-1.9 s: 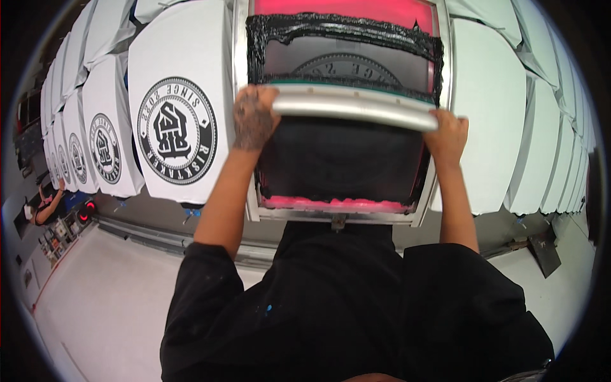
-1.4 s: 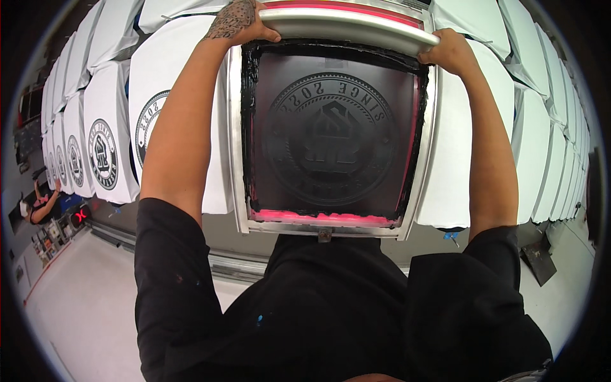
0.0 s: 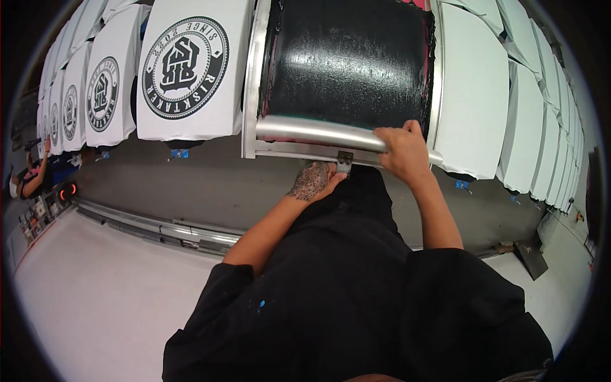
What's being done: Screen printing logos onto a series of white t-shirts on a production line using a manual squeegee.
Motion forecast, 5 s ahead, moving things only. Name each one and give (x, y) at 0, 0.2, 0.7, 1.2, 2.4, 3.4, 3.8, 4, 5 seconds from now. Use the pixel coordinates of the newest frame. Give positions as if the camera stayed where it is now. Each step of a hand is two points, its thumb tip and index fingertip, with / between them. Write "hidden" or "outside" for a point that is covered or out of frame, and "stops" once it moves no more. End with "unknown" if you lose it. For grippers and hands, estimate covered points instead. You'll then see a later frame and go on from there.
aluminum squeegee with green blade: (339, 135) (373, 55) (407, 101) (430, 116) (358, 40) (337, 181) (336, 186) (343, 142) (334, 184)
aluminum-framed pink printing screen: (348, 53) (345, 57) (325, 78) (347, 79) stops
left hand: (345, 174)/(331, 177) (305, 148)/(293, 146) (221, 152)/(222, 169) (248, 132)/(246, 140) (334, 212)/(331, 207) (269, 181)/(270, 170) (267, 180)/(269, 171) (268, 139)/(270, 130) (268, 182)/(268, 171)
right hand: (384, 147)/(378, 134) (400, 103)/(408, 93) (413, 109)/(405, 114) (436, 121)/(428, 124) (387, 59)/(383, 47) (400, 192)/(402, 183) (398, 192)/(397, 188) (410, 159)/(409, 151) (395, 191)/(396, 186)

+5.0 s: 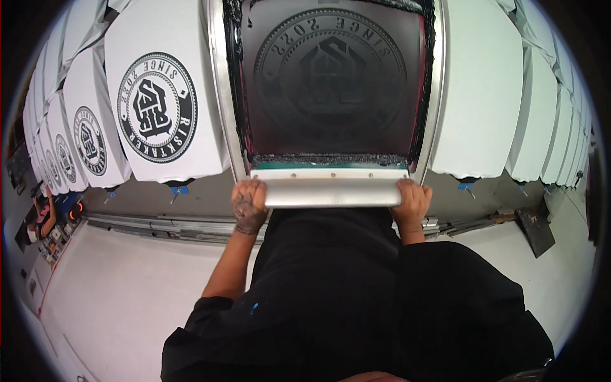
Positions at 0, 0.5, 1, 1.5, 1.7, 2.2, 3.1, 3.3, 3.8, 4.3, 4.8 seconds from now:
aluminum squeegee with green blade: (332, 187) (343, 10) outside outside (327, 16) (334, 173) (336, 71) (330, 114) (335, 185) (333, 191) (337, 15)
aluminum-framed pink printing screen: (330, 69) (330, 69) (330, 69) (337, 76) (338, 78) (334, 58) (332, 87) stops
left hand: (265, 191)/(263, 181) (265, 16)/(250, 8) outside (335, 210)/(326, 214) (343, 212)/(334, 210) (346, 194)/(334, 195) (274, 93)/(249, 54) (254, 126)/(249, 107) (270, 188)/(265, 177) (265, 195)/(266, 189) (251, 22)/(241, 6)
right hand: (399, 187)/(399, 183) (427, 38)/(434, 29) (418, 3)/outside outside (384, 32)/(377, 22) (379, 182)/(369, 169) (381, 87)/(373, 70) (399, 127)/(401, 106) (406, 187)/(407, 178) (402, 192)/(403, 188) (429, 42)/(435, 29)

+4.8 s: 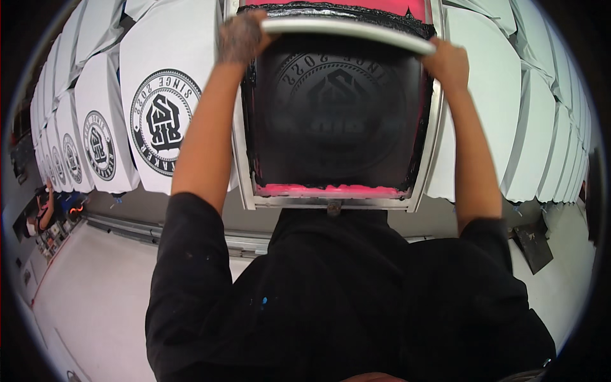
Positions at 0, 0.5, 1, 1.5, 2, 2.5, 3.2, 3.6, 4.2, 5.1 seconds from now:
aluminum squeegee with green blade: (346, 31) (338, 186) (344, 144) (357, 5) (322, 14) (334, 40) (345, 76) (401, 103) (432, 116) (374, 57)
aluminum-framed pink printing screen: (339, 94) (339, 94) (339, 94) (339, 94) (339, 94) (334, 103) (321, 65) (306, 89) (351, 82) (339, 96)
left hand: (270, 32)/(263, 17) (271, 195)/(272, 181) (264, 143)/(266, 135) (277, 12)/outside (277, 115)/(269, 104) (339, 223)/(329, 223) (324, 170)/(309, 167) (223, 157)/(225, 165) (244, 139)/(249, 147) (328, 213)/(322, 209)
right hand: (425, 56)/(431, 45) (405, 189)/(405, 181) (423, 157)/(423, 149) (438, 40)/(447, 28) (386, 34)/(396, 19) (380, 58)/(379, 48) (384, 126)/(391, 114) (407, 111)/(402, 113) (437, 126)/(430, 125) (395, 78)/(399, 69)

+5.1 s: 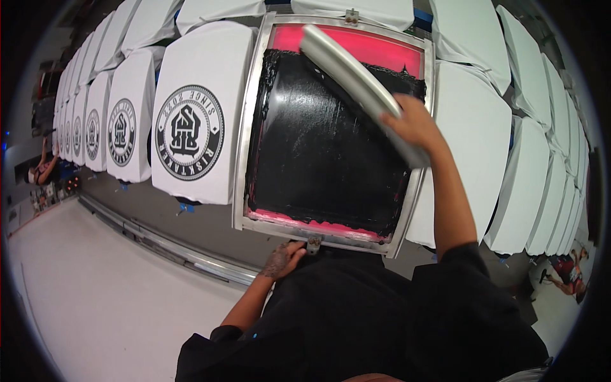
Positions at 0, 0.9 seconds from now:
aluminum squeegee with green blade: (365, 94) (331, 212)
aluminum-framed pink printing screen: (331, 134) (351, 122)
left hand: (302, 251)/(298, 246) (305, 235)/(286, 220)
right hand: (383, 115)/(390, 107) (372, 228)/(362, 214)

